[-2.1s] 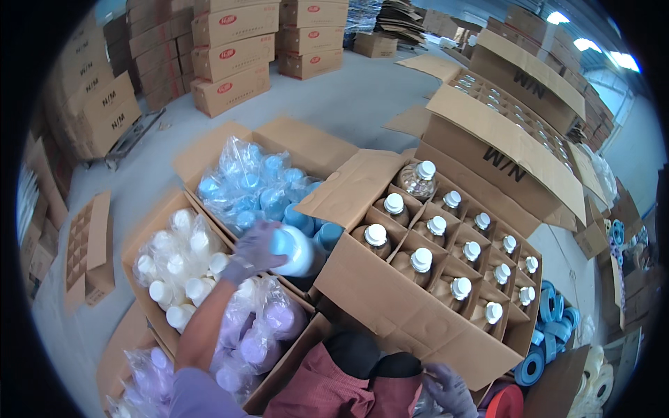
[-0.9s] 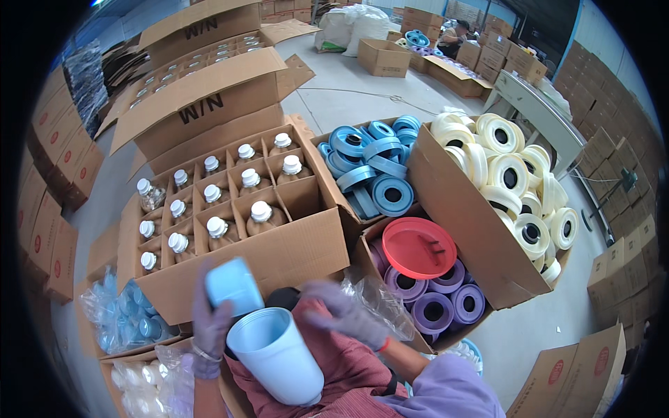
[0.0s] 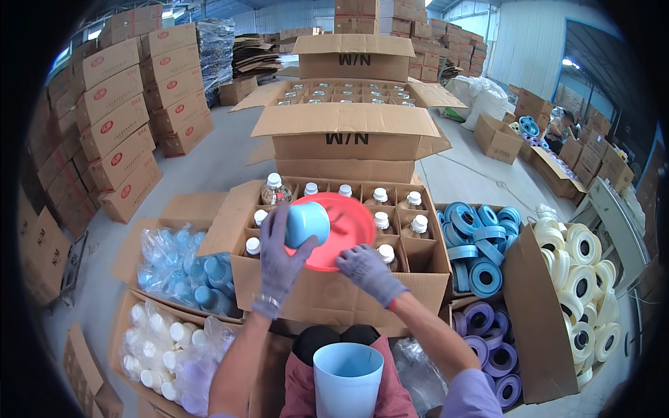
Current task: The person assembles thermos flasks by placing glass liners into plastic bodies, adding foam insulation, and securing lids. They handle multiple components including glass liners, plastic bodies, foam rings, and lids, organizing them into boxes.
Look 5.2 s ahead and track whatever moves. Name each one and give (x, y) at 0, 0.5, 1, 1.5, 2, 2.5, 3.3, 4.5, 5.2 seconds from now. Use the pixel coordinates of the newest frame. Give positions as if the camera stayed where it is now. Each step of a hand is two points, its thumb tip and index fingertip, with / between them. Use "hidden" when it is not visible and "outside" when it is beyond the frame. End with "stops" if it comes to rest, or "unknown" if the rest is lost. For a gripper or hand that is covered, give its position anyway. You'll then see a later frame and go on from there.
blue thermos body: (348, 381) (348, 381) (348, 381) (321, 401) (283, 396) (274, 377) (288, 379) (353, 383) (335, 396)
blue thermos cup lid: (307, 225) (295, 232) stops
round red tray: (332, 231) (300, 234) stops
silver glass liner: (385, 258) (374, 262) (369, 268) (276, 367) (323, 391) (310, 370) (321, 362) (350, 360) (334, 372)
blue thermos base ring: (485, 278) (485, 278) (485, 278) (485, 278) (485, 278) (485, 278) (485, 278) (485, 281) (320, 282)
left hand: (314, 245)/(286, 208) (347, 287)/(344, 262) (315, 258)/(342, 240) (268, 376)/(265, 349) (283, 406)/(272, 381) (300, 384)/(283, 356) (317, 370)/(303, 335) (352, 363)/(340, 348) (326, 309)/(312, 281)
right hand: (347, 271)/(344, 264) (377, 268)/(377, 247) (396, 311)/(410, 281) outside/(376, 408) (322, 414)/(305, 373) (291, 388)/(293, 338) (301, 377)/(307, 326) (473, 295)/(484, 275) (348, 315)/(350, 281)

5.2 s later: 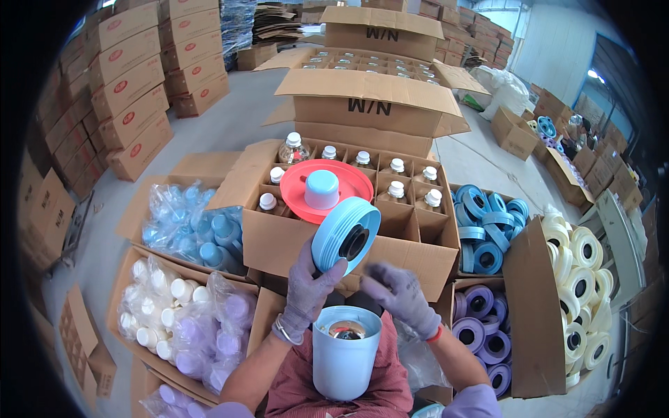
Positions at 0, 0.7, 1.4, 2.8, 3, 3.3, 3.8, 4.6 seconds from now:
blue thermos body: (345, 355) (345, 355) (332, 362) (359, 356) (367, 342) (364, 329) (352, 335) (270, 281)
blue thermos base ring: (346, 236) (346, 304) (328, 326) (423, 336) (424, 335) (423, 327) (404, 311) (288, 242)
left hand: (350, 264)/(337, 236) (326, 341)/(342, 309) (337, 319)/(345, 304) (330, 330)/(338, 324) (332, 326)/(343, 316) (331, 337)/(345, 323) (315, 317)/(321, 314) (234, 291)/(240, 285)
right hand: (367, 274)/(376, 239) (384, 291)/(374, 287) (367, 337)/(351, 325) (412, 314)/(404, 294) (421, 292)/(397, 295) (415, 291)/(396, 291) (399, 297)/(382, 277) (301, 254)/(287, 224)

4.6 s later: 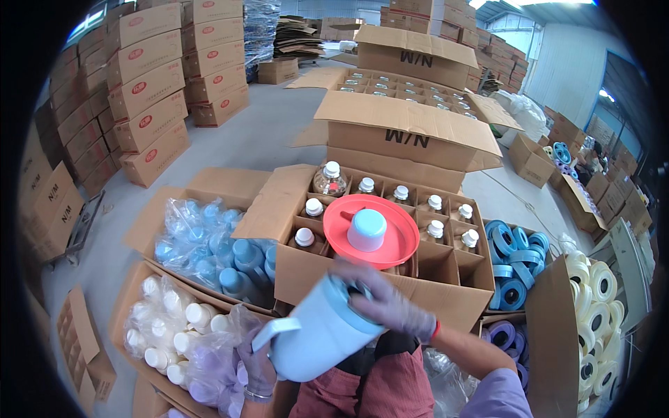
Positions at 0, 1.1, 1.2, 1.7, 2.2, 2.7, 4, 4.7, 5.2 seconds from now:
blue thermos body: (319, 333) (286, 327) (291, 336) (302, 364) (324, 355) (374, 387) (370, 405) (370, 405) (365, 402)
blue thermos cup lid: (367, 230) hidden hidden hidden hidden (396, 341) (371, 350) (371, 350) (355, 346)
red two-pronged wrench: hidden (357, 223) (349, 217) (370, 309) (398, 331) (383, 239) (377, 248) stops
blue thermos base ring: (353, 303) (288, 280) (300, 296) (329, 344) (373, 342) hidden hidden hidden hidden
clear plastic bag: hidden hidden hidden hidden hidden hidden (282, 231) (350, 287) (368, 382)
left hand: (267, 334)/(272, 326) (252, 325)/(261, 314) (256, 329)/(263, 319) (273, 337)/(286, 342) (279, 340)/(282, 334) (370, 371)/(380, 357) (239, 185)/(259, 164) (323, 343)/(326, 335) (334, 406)/(330, 390)
right hand: (351, 304)/(336, 271) (344, 285)/(345, 278) (352, 250)/(355, 244) (365, 316)/(358, 302) (384, 341)/(387, 336) (393, 248)/(394, 239) (318, 243)/(304, 245) (417, 323)/(419, 316) outside

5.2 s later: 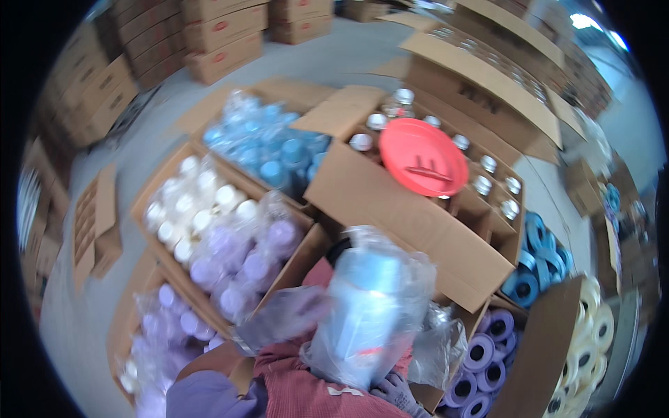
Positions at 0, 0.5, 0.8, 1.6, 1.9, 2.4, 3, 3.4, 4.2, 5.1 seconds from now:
blue thermos body: (358, 329) (238, 341) (175, 359) (181, 349) (181, 349) (181, 349) hidden hidden hidden hidden
blue thermos cup lid: (370, 271) (188, 326) (153, 369) (174, 351) (174, 351) (174, 351) hidden hidden hidden hidden
clear plastic bag: (370, 308) (225, 338) (164, 363) (178, 348) (178, 348) (178, 348) hidden hidden hidden hidden
purple thermos body: hidden (202, 375) (202, 375) (217, 371) (191, 374) (349, 226) (411, 253) (378, 279) (376, 318) (376, 318)
purple thermos cup lid: hidden (197, 380) (197, 380) hidden hidden (367, 319) (455, 338) (456, 157) (440, 163) (440, 163)
silver glass liner: (507, 211) (507, 211) (507, 211) (507, 211) (507, 211) (507, 211) (507, 211) (507, 211) (529, 199) (435, 219)
left hand: (333, 311)/(335, 295) (221, 361)/(227, 350) (186, 382)/(188, 381) (219, 349)/(216, 346) (176, 347)/(174, 343) (313, 264)/(315, 251) (388, 176)/(385, 182) (384, 250)/(391, 245) (435, 245)/(445, 235) (444, 222)/(458, 166)
right hand: (374, 398)/(370, 391) (307, 367)/(295, 358) (265, 340)/(256, 331) (280, 339)/(274, 329) (275, 339)/(270, 329) (377, 321)/(390, 284) (436, 343)/(462, 332) (442, 167)/(464, 138) (535, 200)/(548, 190) (441, 268)/(429, 264)

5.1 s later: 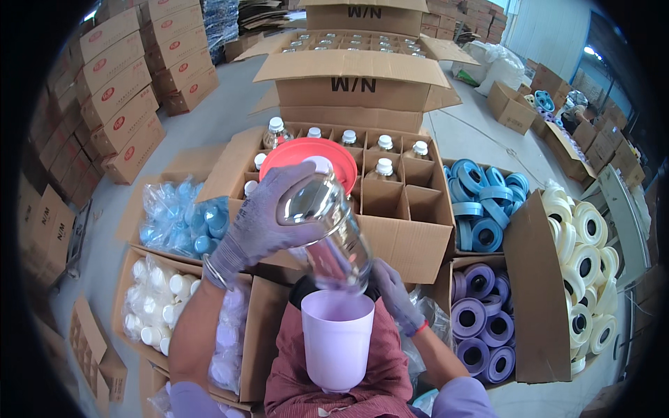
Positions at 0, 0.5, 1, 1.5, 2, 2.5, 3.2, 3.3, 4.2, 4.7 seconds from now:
purple thermos body: (338, 341) (288, 363) (291, 316) (308, 321) (321, 301) (311, 297) (333, 343) (333, 343) (333, 343) (329, 353)
silver glass liner: (326, 232) (328, 269) (330, 300) (338, 309) (371, 285) (378, 340) (333, 318) (333, 318) (333, 318) hidden
purple thermos base ring: (469, 321) (469, 321) (469, 321) (469, 321) (469, 321) (469, 321) (454, 271) (409, 269) (352, 260) (333, 312)
left hand: (321, 236)/(312, 176) (250, 340)/(249, 326) (284, 324)/(284, 311) (287, 311)/(286, 301) (272, 297)/(270, 289) (268, 277)/(264, 260) (365, 278)/(363, 252) (380, 254)/(398, 249) (342, 306)/(350, 254) (320, 343)/(331, 307)
right hand: (373, 266)/(362, 267) (328, 395)/(325, 340) (304, 336)/(304, 262) (324, 345)/(324, 275) (370, 302)/(395, 254) (363, 357)/(386, 305) (462, 286)/(459, 276) (441, 279)/(428, 277) (357, 267)/(347, 266) (349, 285)/(331, 288)

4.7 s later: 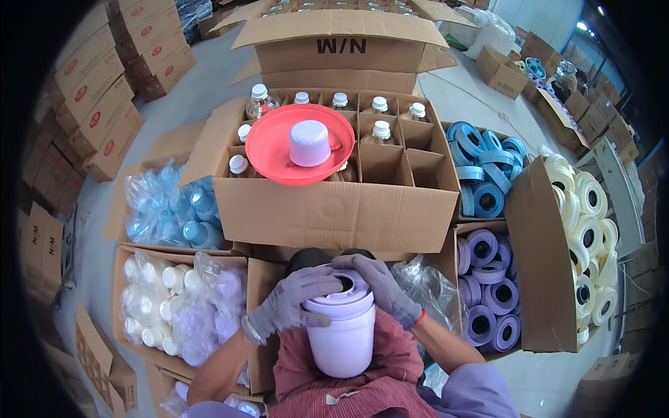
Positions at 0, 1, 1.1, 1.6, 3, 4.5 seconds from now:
purple thermos body: (341, 338) (359, 359) (361, 366) (376, 330) (359, 297) (194, 213)
purple thermos cup lid: (309, 142) (309, 142) (309, 142) (309, 142) (309, 142) (278, 179)
purple thermos base ring: (340, 292) (414, 346) (415, 359) (432, 333) (416, 279) hidden
left hand: (330, 328)/(338, 287) (325, 335)/(325, 330) (331, 372)/(329, 360) (364, 340)/(371, 328) (324, 294)/(332, 279) (204, 252)/(210, 235)
right hand: (355, 261)/(335, 264) (415, 334)/(405, 314) (415, 334)/(405, 324) (433, 290)/(406, 297) (413, 245)/(398, 229) (280, 208)/(282, 153)

